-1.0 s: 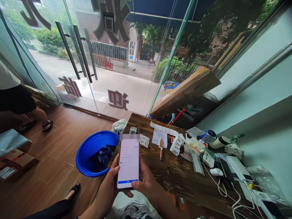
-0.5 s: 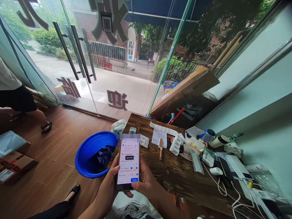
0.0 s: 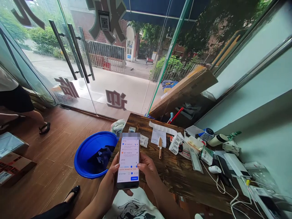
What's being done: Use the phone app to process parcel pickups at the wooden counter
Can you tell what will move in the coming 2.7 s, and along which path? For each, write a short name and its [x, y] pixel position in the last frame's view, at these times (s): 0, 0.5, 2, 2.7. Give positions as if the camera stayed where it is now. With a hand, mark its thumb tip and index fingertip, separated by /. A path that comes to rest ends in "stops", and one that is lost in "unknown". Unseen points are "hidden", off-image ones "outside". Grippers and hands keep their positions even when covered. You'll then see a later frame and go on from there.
right hand: [137, 164]/[130, 155] [136, 172]/[129, 155] [130, 178]/[130, 156] [136, 160]/[131, 154]

